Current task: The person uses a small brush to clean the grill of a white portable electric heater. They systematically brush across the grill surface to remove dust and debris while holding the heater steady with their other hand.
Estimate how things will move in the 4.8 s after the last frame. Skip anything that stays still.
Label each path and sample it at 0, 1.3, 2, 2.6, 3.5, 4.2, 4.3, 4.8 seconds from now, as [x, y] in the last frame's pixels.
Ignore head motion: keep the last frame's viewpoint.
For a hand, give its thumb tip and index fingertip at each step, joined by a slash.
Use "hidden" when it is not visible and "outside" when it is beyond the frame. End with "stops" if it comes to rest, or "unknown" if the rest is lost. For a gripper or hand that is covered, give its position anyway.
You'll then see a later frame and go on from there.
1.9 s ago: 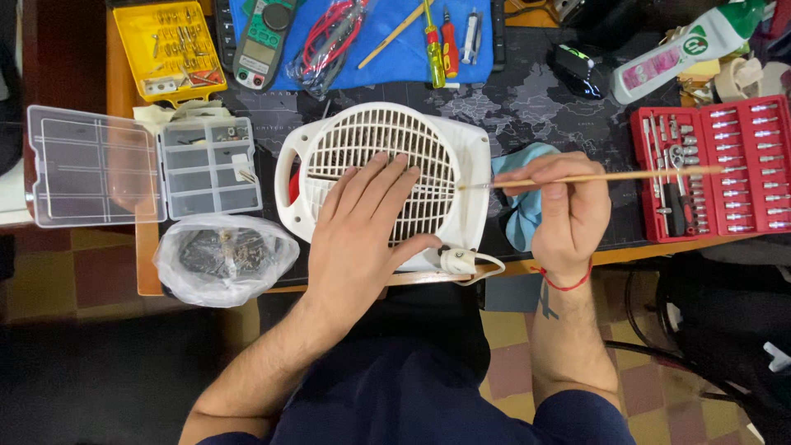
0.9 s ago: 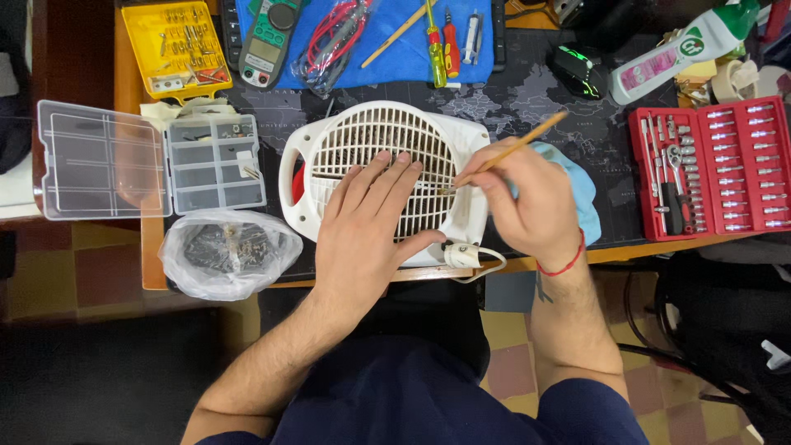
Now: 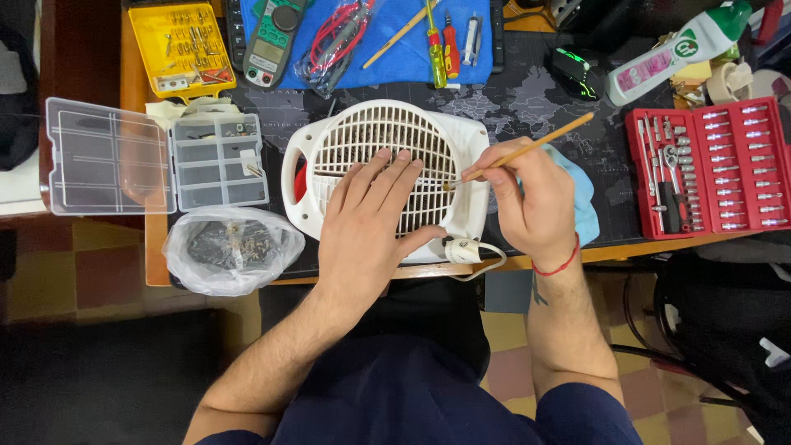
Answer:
thin wooden-handled paintbrush: [519, 151] [495, 154] [564, 133] [537, 163] [552, 152] [512, 164] [504, 169] [428, 195]
left hand: [442, 231]/[421, 164] [443, 231]/[421, 166] [443, 231]/[421, 166] [444, 229]/[420, 166] [442, 222]/[413, 156] [390, 218]/[382, 191] [375, 217]/[371, 208] [288, 236]/[281, 234]
right hand: [496, 163]/[484, 161] [475, 169]/[460, 175] [527, 150]/[516, 148] [511, 169]/[492, 169] [528, 156]/[516, 152] [488, 171]/[475, 169] [478, 176]/[466, 175] [395, 204]/[391, 198]

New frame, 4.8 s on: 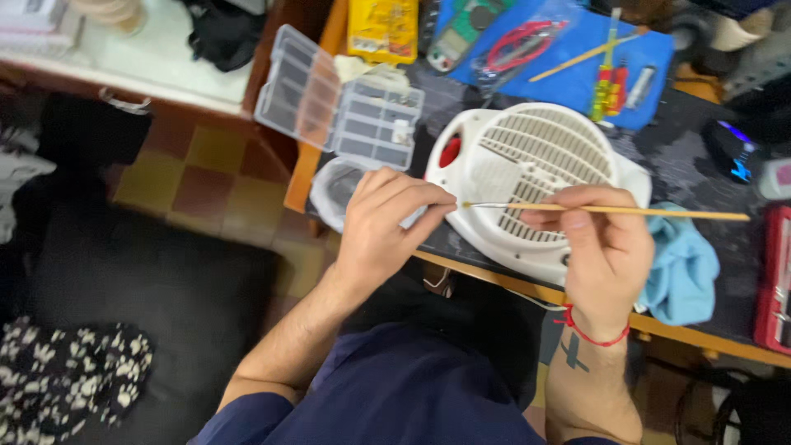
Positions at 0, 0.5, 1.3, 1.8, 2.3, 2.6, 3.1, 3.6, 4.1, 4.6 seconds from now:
thin wooden-handled paintbrush: [603, 210] [571, 217] [723, 244] [754, 271] [750, 273] [719, 261] [616, 247] [611, 226] [695, 251] [775, 245]
left hand: [452, 204]/[447, 199] [355, 193]/[374, 190] [473, 196]/[478, 176] [557, 262]/[576, 216] [568, 239]/[572, 241] [508, 201]/[514, 202] [365, 193]/[373, 193] [345, 182]/[358, 178] [402, 179]/[411, 160] [570, 240]/[590, 181]
right hand: [565, 208]/[558, 202] [541, 207]/[539, 204] [698, 227]/[686, 218] [706, 259]/[682, 252] [709, 258]/[681, 256] [688, 254]/[670, 243] [613, 248]/[605, 231] [621, 227]/[629, 222] [683, 243]/[685, 239] [739, 235]/[715, 220]

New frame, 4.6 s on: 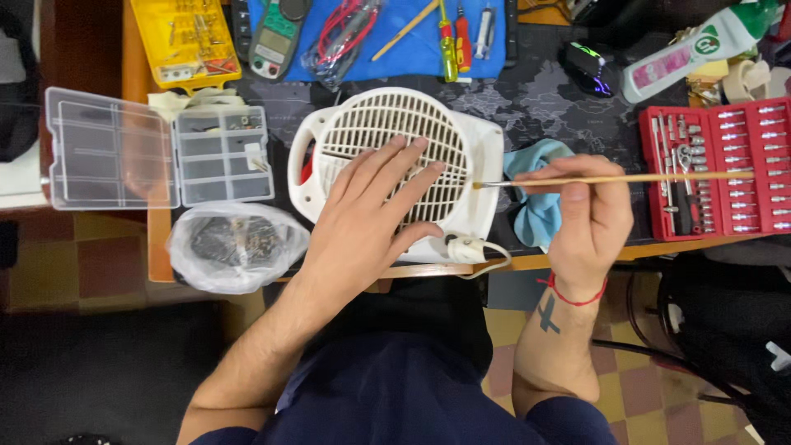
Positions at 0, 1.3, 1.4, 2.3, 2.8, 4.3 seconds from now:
thin wooden-handled paintbrush: [613, 179] [509, 194] [524, 221] [583, 170] [561, 171] [484, 189]
left hand: [442, 229]/[437, 166] [445, 237]/[433, 162] [445, 238]/[434, 161] [447, 224]/[428, 155] [444, 221]/[445, 186] [232, 245]/[220, 256]
right hand: [580, 180]/[562, 167] [493, 191]/[479, 189] [490, 206]/[481, 201] [552, 172]/[541, 169] [548, 166]/[531, 179] [477, 187]/[486, 178]

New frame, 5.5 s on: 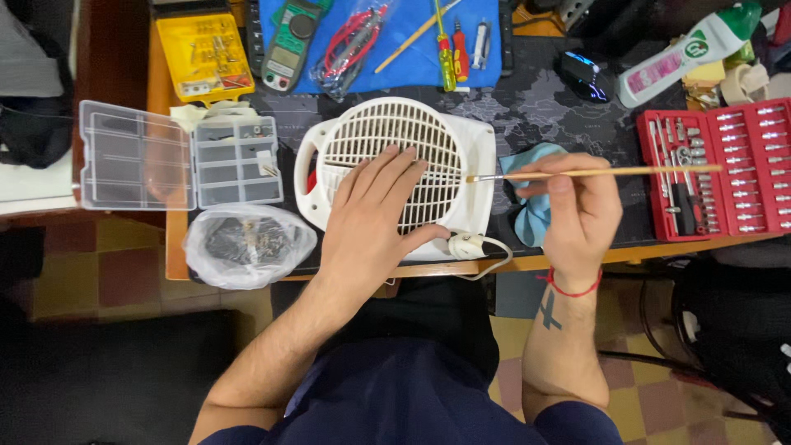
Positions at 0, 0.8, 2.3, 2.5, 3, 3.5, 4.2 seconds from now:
thin wooden-handled paintbrush: [593, 172] [498, 194] [538, 151] [519, 163] [492, 179] [490, 170] [589, 179]
left hand: [445, 232]/[424, 163] [458, 233]/[432, 167] [422, 219]/[418, 180] [399, 220]/[399, 203] [265, 223]/[271, 223] [241, 241]/[240, 228] [408, 203]/[409, 178]
right hand: [559, 174]/[547, 166] [489, 188]/[476, 188] [518, 156]/[511, 159] [491, 168]/[488, 172] [469, 178]/[474, 181] [487, 171]/[493, 162] [565, 172]/[549, 169]

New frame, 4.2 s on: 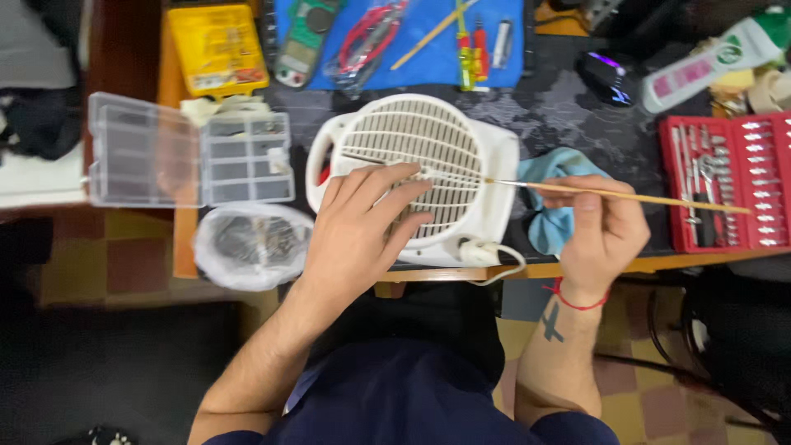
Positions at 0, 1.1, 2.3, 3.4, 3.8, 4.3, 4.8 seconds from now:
thin wooden-handled paintbrush: [615, 194] [562, 181] [580, 169] [542, 156] [604, 136] [537, 140] [575, 151]
left hand: [425, 213]/[427, 187] [469, 234]/[454, 175] stops
right hand: [590, 187]/[572, 181] [530, 184]/[493, 184] [544, 170]/[527, 172] [554, 138]/[537, 123] [581, 145]/[562, 139] [528, 152]/[506, 159] [549, 166]/[528, 165]

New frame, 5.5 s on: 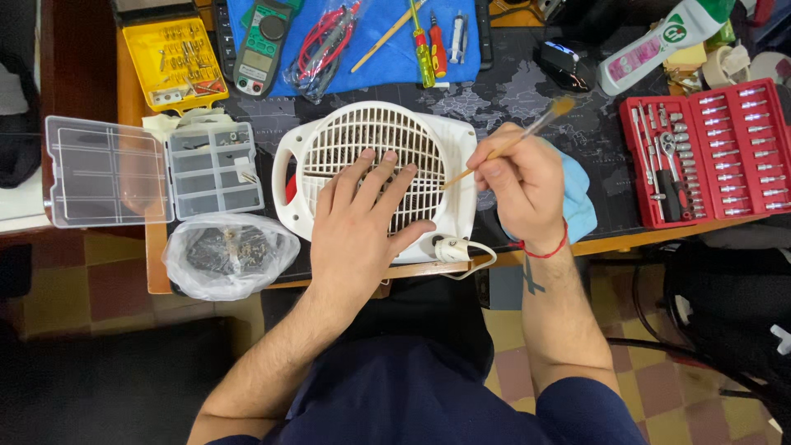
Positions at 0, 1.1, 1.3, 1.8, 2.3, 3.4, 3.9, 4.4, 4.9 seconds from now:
thin wooden-handled paintbrush: [507, 146] [459, 145] [542, 121] [539, 94] [529, 92] [526, 121] [503, 122] [530, 96] [519, 101]
left hand: [432, 222]/[410, 169] [433, 221]/[409, 168] [431, 222]/[408, 168] [429, 219]/[400, 156] [432, 226]/[430, 205] stops
right hand: [491, 155]/[474, 161] [444, 163]/[441, 169] [513, 131]/[498, 136] [522, 115]/[542, 87] [505, 108]/[520, 88] [496, 133]/[486, 118] [472, 138]/[469, 125] [507, 115]/[553, 71] [504, 102]/[500, 83]

